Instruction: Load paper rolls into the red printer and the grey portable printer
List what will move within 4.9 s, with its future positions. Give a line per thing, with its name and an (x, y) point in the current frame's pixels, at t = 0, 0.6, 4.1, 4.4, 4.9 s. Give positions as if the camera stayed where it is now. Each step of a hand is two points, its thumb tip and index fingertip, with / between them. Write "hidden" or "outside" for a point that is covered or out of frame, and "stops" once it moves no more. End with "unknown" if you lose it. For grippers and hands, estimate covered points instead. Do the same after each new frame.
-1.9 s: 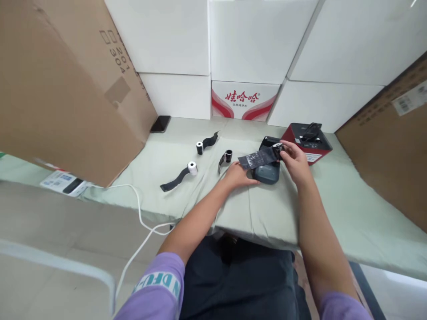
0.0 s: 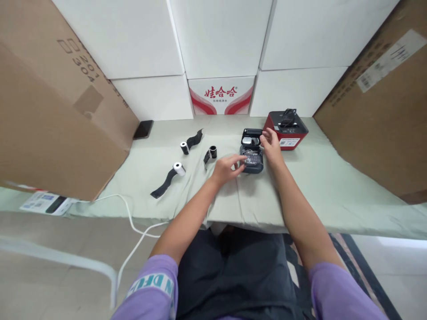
grey portable printer: (252, 155) (251, 159) (316, 168) stops
red printer with dark lid: (286, 130) (286, 130) (253, 147) stops
left hand: (243, 165)/(247, 160) (232, 164)/(245, 151) (239, 147)/(237, 140) stops
right hand: (260, 135)/(263, 128) (256, 150)/(253, 142) unknown

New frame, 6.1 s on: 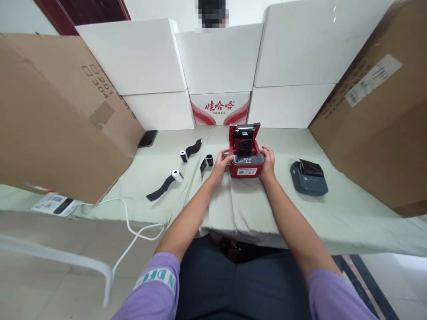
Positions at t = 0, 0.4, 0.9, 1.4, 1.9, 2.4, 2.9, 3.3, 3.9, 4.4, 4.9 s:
black-wrapped paper roll with tail: (245, 148) (245, 148) (245, 148) (245, 148) (245, 148) (245, 148) (245, 148) (245, 148) (248, 146) (200, 145) (202, 150)
left hand: (233, 156)/(231, 151) (233, 156)/(231, 151) (233, 156)/(230, 151) (233, 156)/(231, 151) (233, 155)/(231, 151) (234, 155)/(231, 151) (233, 155)/(231, 151) (233, 156)/(231, 151) (245, 154)/(246, 150) (204, 150)/(197, 146) (187, 155)/(183, 151)

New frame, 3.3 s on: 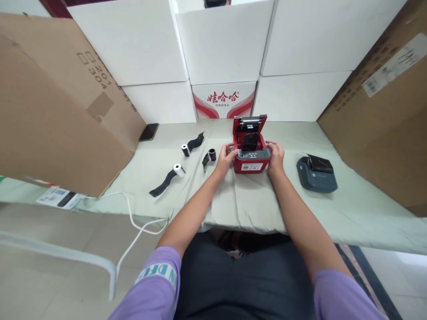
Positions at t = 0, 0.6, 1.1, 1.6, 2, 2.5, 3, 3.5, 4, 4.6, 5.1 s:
black-wrapped paper roll with tail: (250, 141) (253, 140) (202, 140) (203, 145) stops
white paper roll with black tail: (185, 150) (185, 150) (186, 149) (187, 148) (205, 124) (244, 130) (257, 133) (255, 145) (254, 148) hidden hidden
left hand: (237, 151)/(235, 146) (250, 149)/(251, 145) (206, 144)/(200, 140) (189, 149)/(185, 146) (198, 108)/(197, 104) (248, 136)/(245, 121) (256, 141)/(251, 131) (253, 147)/(254, 143) (248, 149)/(251, 150) (252, 133)/(249, 143) (253, 142)/(251, 148)

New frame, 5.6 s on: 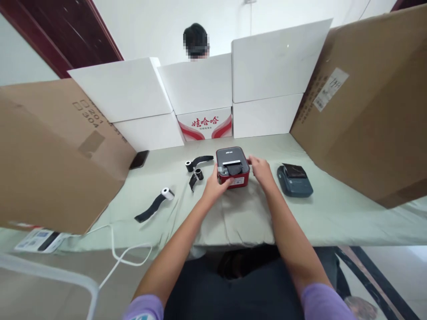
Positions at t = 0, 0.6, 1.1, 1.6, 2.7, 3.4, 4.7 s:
grey portable printer: (294, 181) (294, 181) (297, 181) (230, 175) (226, 176) stops
red printer with dark lid: (233, 168) (261, 144) stops
left hand: (230, 177)/(220, 161) (263, 153)/(253, 139) (296, 200)/(281, 172) (232, 190)/(222, 167) (228, 192)/(219, 171) (227, 192)/(217, 169) (223, 190)/(218, 169)
right hand: (250, 156)/(247, 165) (274, 136)/(272, 142) (313, 169)/(304, 171) unknown

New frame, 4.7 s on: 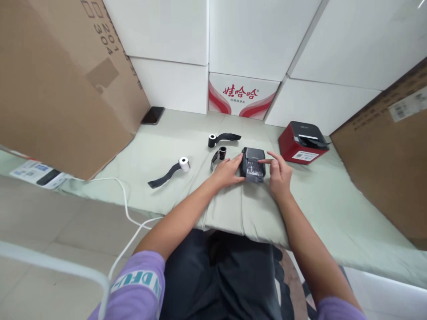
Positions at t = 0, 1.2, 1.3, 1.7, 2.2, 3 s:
grey portable printer: (254, 165) (254, 161) (253, 160) (254, 160) (252, 163) (256, 155)
paper roll with printed black tail: hidden (253, 151) (254, 151) (254, 150) (239, 127) (221, 140)

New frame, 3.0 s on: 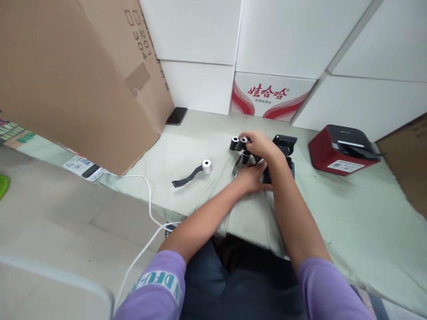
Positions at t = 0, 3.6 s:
left hand: (272, 185)/(269, 166) (242, 80)/(319, 66)
right hand: (248, 145)/(237, 140) (306, 136)/(306, 128)

